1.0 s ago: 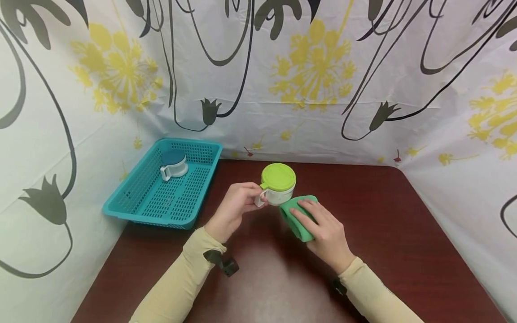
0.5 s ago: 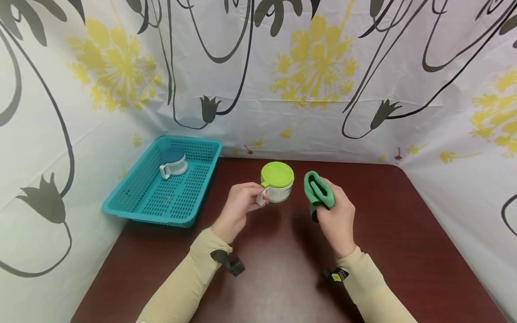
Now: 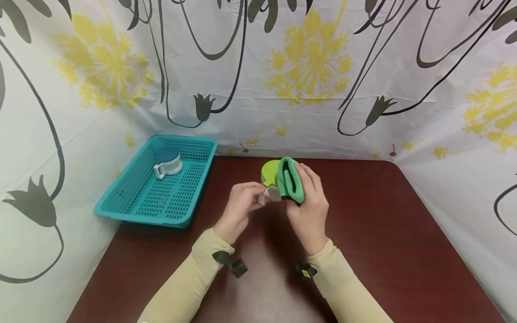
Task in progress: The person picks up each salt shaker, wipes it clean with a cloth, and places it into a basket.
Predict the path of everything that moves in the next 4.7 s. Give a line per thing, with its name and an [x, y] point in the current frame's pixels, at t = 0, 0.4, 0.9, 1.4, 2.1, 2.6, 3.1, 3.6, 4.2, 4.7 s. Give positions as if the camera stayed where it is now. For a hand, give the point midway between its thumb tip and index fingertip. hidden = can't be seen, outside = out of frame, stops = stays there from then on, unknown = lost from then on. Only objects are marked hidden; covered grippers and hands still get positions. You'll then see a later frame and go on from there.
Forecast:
white shaker with lime green lid: [272, 179] [272, 179] [279, 179] [279, 177] [282, 180] stops
folded green cloth: [291, 180] [291, 181] [300, 187] [300, 190] [315, 177] [311, 175] [310, 177] [306, 187] [307, 187] [312, 181]
right hand: [301, 178] [301, 181] [306, 185] [306, 187] [321, 174] [313, 170] [314, 174] [309, 184] [310, 184] [317, 177]

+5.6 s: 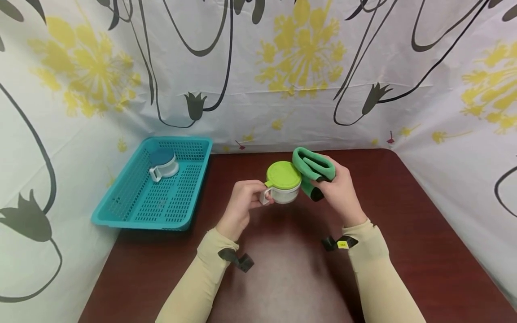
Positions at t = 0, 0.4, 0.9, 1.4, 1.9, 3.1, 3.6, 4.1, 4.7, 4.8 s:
white shaker with lime green lid: [284, 182] [283, 178] [282, 180] [281, 183] [282, 186] [282, 189] [277, 191] [278, 192] stops
folded green cloth: [312, 170] [311, 179] [309, 184] [310, 182] [309, 165] [306, 185] [304, 186] [305, 187] [304, 179] [306, 173]
left hand: [272, 190] [271, 187] [270, 189] [270, 191] [269, 194] [265, 194] [260, 194] stops
right hand: [313, 166] [311, 175] [309, 181] [311, 178] [311, 161] [300, 181] [299, 183] [300, 183] [303, 175] [307, 168]

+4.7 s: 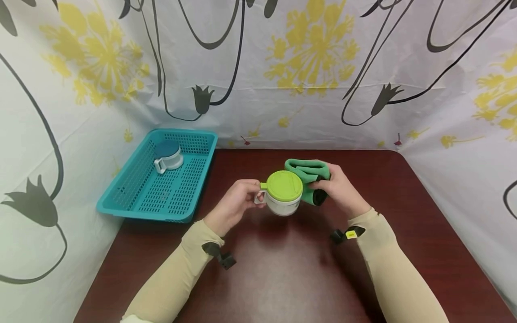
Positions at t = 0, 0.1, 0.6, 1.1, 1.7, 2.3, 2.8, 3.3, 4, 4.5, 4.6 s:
white shaker with lime green lid: [284, 192] [284, 194] [287, 198] [287, 198] [284, 197] [283, 200] [287, 208] [287, 208] [288, 209] stops
folded green cloth: [309, 178] [312, 172] [310, 176] [311, 190] [308, 193] [306, 177] [303, 177] [300, 188] [304, 193] [298, 187] [297, 186]
right hand: [309, 174] [313, 167] [311, 174] [302, 189] [300, 192] [307, 175] [304, 177] [299, 190] [294, 195] [298, 191] [299, 190]

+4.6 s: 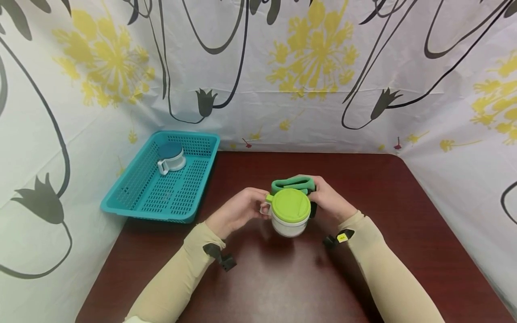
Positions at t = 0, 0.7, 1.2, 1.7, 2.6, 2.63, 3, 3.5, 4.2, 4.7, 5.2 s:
white shaker with lime green lid: [290, 212] [293, 220] [290, 217] [286, 210] [285, 199] [285, 199] [284, 198] [279, 193] stops
folded green cloth: [298, 187] [295, 185] [293, 188] [306, 213] [305, 213] [305, 213] [306, 207] [300, 212] [286, 226] [288, 226] [296, 211]
left hand: [271, 204] [274, 208] [272, 206] [267, 200] [264, 196] [264, 196] [263, 196] [260, 193] stops
right hand: [300, 191] [296, 186] [296, 194] [292, 209] [304, 206] [304, 205] [306, 203] [302, 206] [295, 225] [296, 223] [299, 205]

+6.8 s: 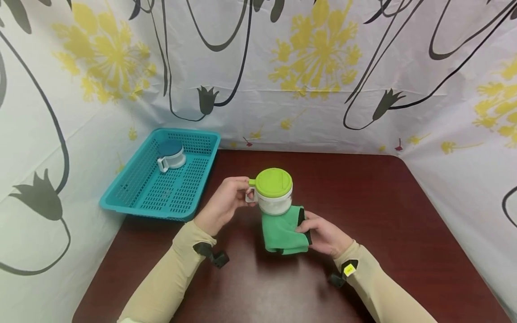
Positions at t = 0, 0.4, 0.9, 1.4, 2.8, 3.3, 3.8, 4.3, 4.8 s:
white shaker with lime green lid: [274, 190] [276, 191] [276, 193] [285, 199] [281, 199] [280, 201] [280, 201] [259, 185] [227, 167]
folded green cloth: [286, 231] [293, 230] [302, 210] [284, 225] [306, 218] [306, 219] [307, 217] [312, 218] [331, 225]
left hand: [254, 190] [256, 190] [257, 192] [264, 196] [261, 199] [262, 202] [262, 201] [241, 188] [210, 173]
right hand: [296, 230] [303, 228] [307, 205] [296, 205] [318, 216] [316, 216] [315, 213] [321, 214] [339, 223]

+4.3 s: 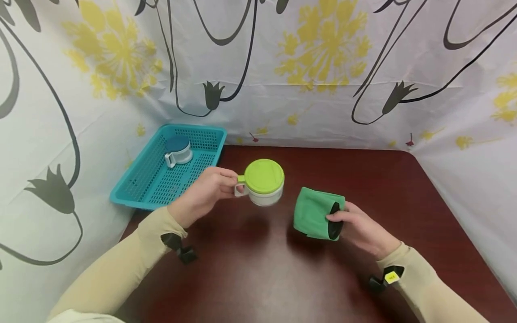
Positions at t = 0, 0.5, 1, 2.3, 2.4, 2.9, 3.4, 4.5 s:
white shaker with lime green lid: [264, 181] [232, 163] [206, 153] [195, 163] [195, 164] [194, 169] stops
folded green cloth: [318, 214] [338, 222] [356, 215] [377, 206] [378, 206] [379, 202] [381, 202] [380, 195]
left hand: [246, 184] [215, 169] [191, 161] [183, 165] [184, 166] [183, 170] [183, 173] [184, 176]
right hand: [327, 211] [346, 220] [363, 211] [386, 202] [387, 202] [388, 199] [391, 200] [392, 195]

